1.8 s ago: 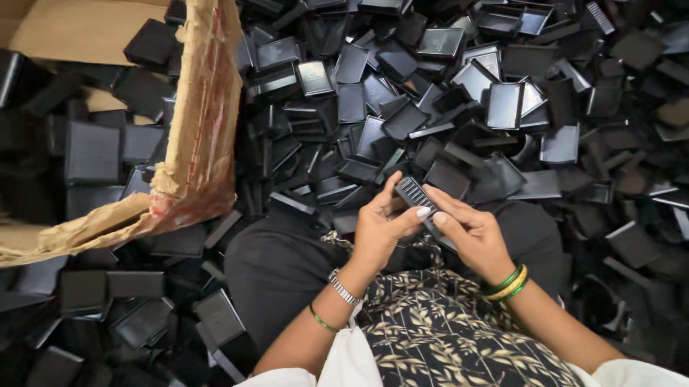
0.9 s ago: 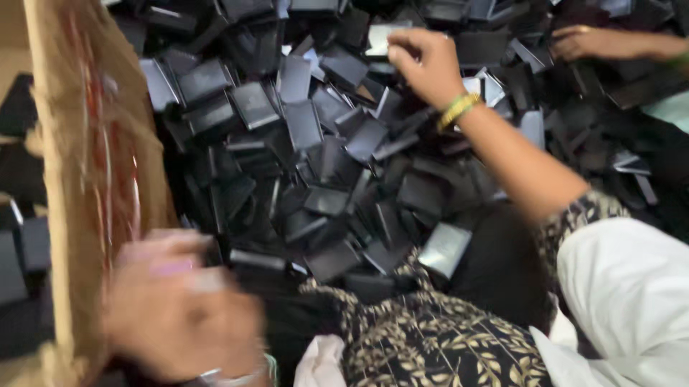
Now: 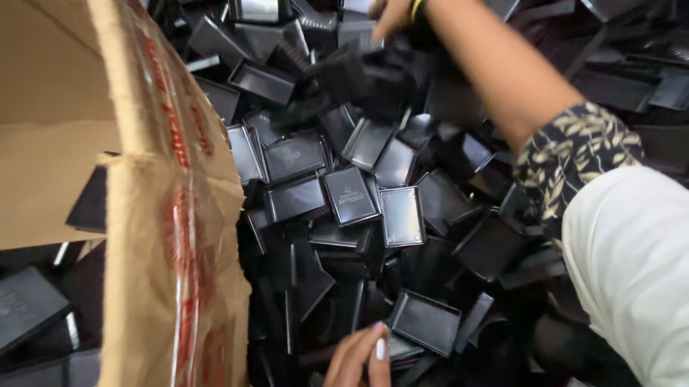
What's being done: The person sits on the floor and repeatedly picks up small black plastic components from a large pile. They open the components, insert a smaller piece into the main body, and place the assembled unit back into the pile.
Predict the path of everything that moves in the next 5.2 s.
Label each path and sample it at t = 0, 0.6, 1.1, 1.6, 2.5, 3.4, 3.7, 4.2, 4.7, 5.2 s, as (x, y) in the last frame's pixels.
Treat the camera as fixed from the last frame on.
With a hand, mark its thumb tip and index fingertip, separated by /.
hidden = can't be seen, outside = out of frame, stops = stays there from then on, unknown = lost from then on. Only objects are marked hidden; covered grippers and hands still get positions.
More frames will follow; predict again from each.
black plastic case half: hidden (456, 277) (420, 302) (518, 86) hidden hidden hidden hidden hidden hidden
black ribbed plastic lid: hidden hidden hidden hidden (562, 314) outside outside outside outside outside
left hand: (378, 343)/(378, 327) (393, 287)/(386, 268) (407, 295)/(419, 289) (404, 290)/(364, 251) (357, 303)/(344, 291) outside outside outside outside outside
right hand: (380, 56)/(376, 27) (472, 209)/(445, 194) (424, 304)/(415, 257) (536, 200)/(500, 172) (573, 317)/(543, 298) outside outside outside outside (525, 248)/(533, 225)

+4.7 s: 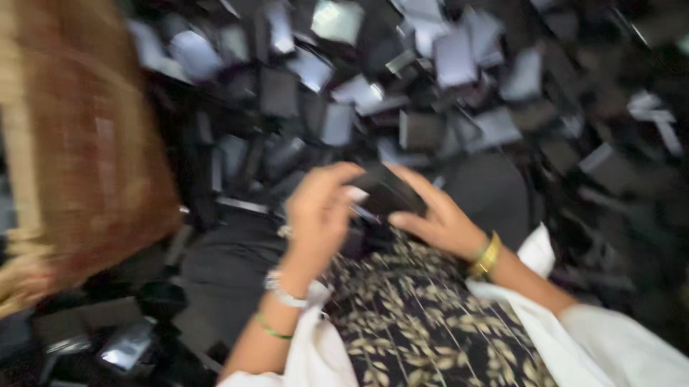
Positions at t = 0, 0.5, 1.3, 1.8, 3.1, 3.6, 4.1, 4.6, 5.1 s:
black ribbed plastic lid: (388, 191) (85, 180) hidden hidden hidden hidden hidden hidden hidden
black plastic case half: hidden hidden (269, 172) (278, 170) (211, 172) hidden hidden hidden hidden
black plastic case base: hidden hidden hidden hidden hidden (331, 135) (280, 153) (300, 155) (331, 192)
black ribbed plastic lid: hidden hidden hidden hidden hidden (349, 6) (336, 12) (323, 119) (336, 186)
left hand: (339, 195)/(344, 177) (103, 173)/(91, 161) (261, 169)/(269, 150) (249, 163)/(266, 143) (204, 203)/(189, 194) (304, 160)/(279, 128) (251, 151)/(263, 126) (308, 168)/(278, 126) (327, 193)/(309, 152)
right hand: (397, 224)/(394, 172) (372, 81)/(371, 59) (364, 10)/outside unknown

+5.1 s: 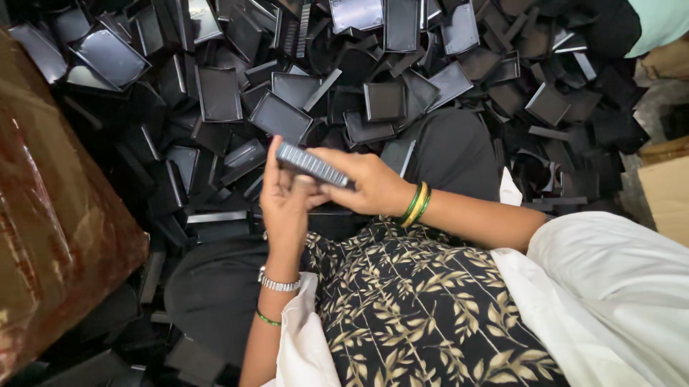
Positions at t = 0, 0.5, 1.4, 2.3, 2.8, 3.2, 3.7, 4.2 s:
black plastic case base: hidden hidden (326, 178) (328, 178) (333, 197) hidden hidden hidden
black ribbed plastic lid: (303, 30) (305, 39) (338, 167) (334, 162) (342, 185) hidden hidden hidden
left hand: (306, 175)/(276, 138) outside (309, 161)/(314, 166) (316, 174)/(283, 153) (299, 190)/(300, 165) unknown
right hand: (325, 196)/(311, 153) (319, 42)/(288, 21) (350, 174)/(326, 138) (356, 170)/(334, 149) (352, 205)/(332, 174) (330, 99)/(311, 81) (265, 104)/(264, 97) unknown

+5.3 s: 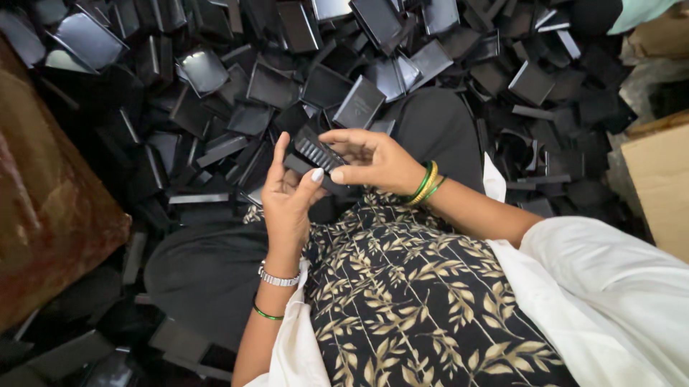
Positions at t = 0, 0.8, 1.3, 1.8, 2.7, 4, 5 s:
black plastic case base: hidden hidden hidden hidden (280, 17) (282, 15) (197, 122)
right hand: (340, 177)/(324, 141) (281, 55)/(278, 43) (289, 90)/(288, 83) (288, 95)/(290, 90) (335, 152)/(325, 129) (275, 44)/(285, 17) unknown

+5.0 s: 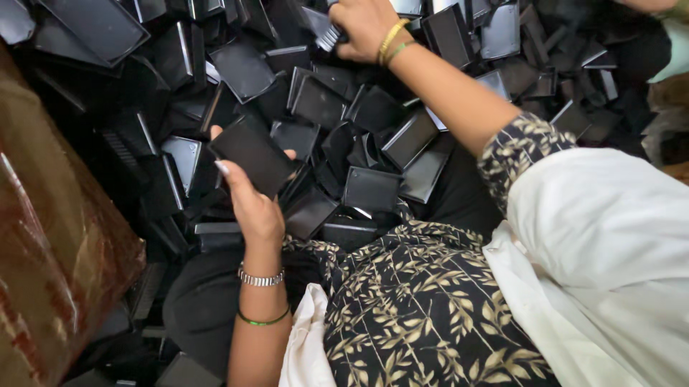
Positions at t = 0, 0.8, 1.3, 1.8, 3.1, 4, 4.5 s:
black plastic case base: (253, 156) (368, 222) (388, 229) hidden hidden hidden hidden
black ribbed plastic lid: hidden (350, 180) (360, 194) (86, 297) hidden hidden hidden
black plastic case base: hidden hidden hidden (387, 53) (336, 170) hidden hidden
left hand: (221, 166)/(220, 131) (358, 208)/(314, 162) (318, 203)/(306, 171) (133, 264)/(50, 247) (323, 178)/(298, 135) unknown

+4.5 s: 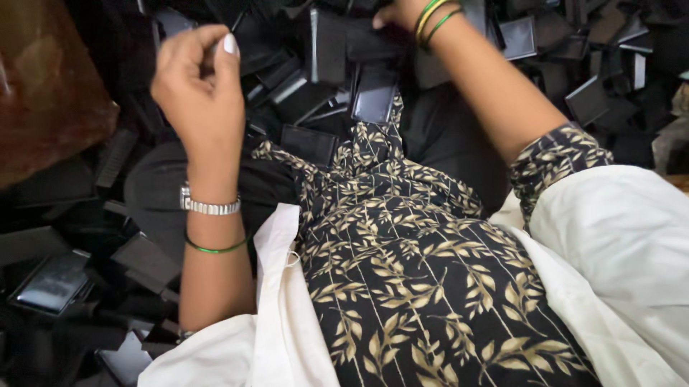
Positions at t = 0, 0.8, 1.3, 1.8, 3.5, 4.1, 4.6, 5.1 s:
black plastic case base: hidden hidden (205, 91) (313, 121) hidden hidden hidden hidden
black ribbed plastic lid: hidden hidden hidden (347, 89) (87, 20) hidden hidden hidden
black plastic case base: hidden hidden hidden hidden (398, 2) (274, 98) (337, 138) (345, 138)
black ribbed plastic lid: hidden hidden hidden hidden (373, 70) (351, 64) (387, 135) (395, 161)
left hand: (219, 51)/(216, 45) (253, 78)/(272, 73) (160, 85)/(167, 61) (284, 94)/(303, 64) (218, 28)/outside (223, 80)/(244, 53) (321, 117)/(335, 89) (340, 137)/(325, 98)

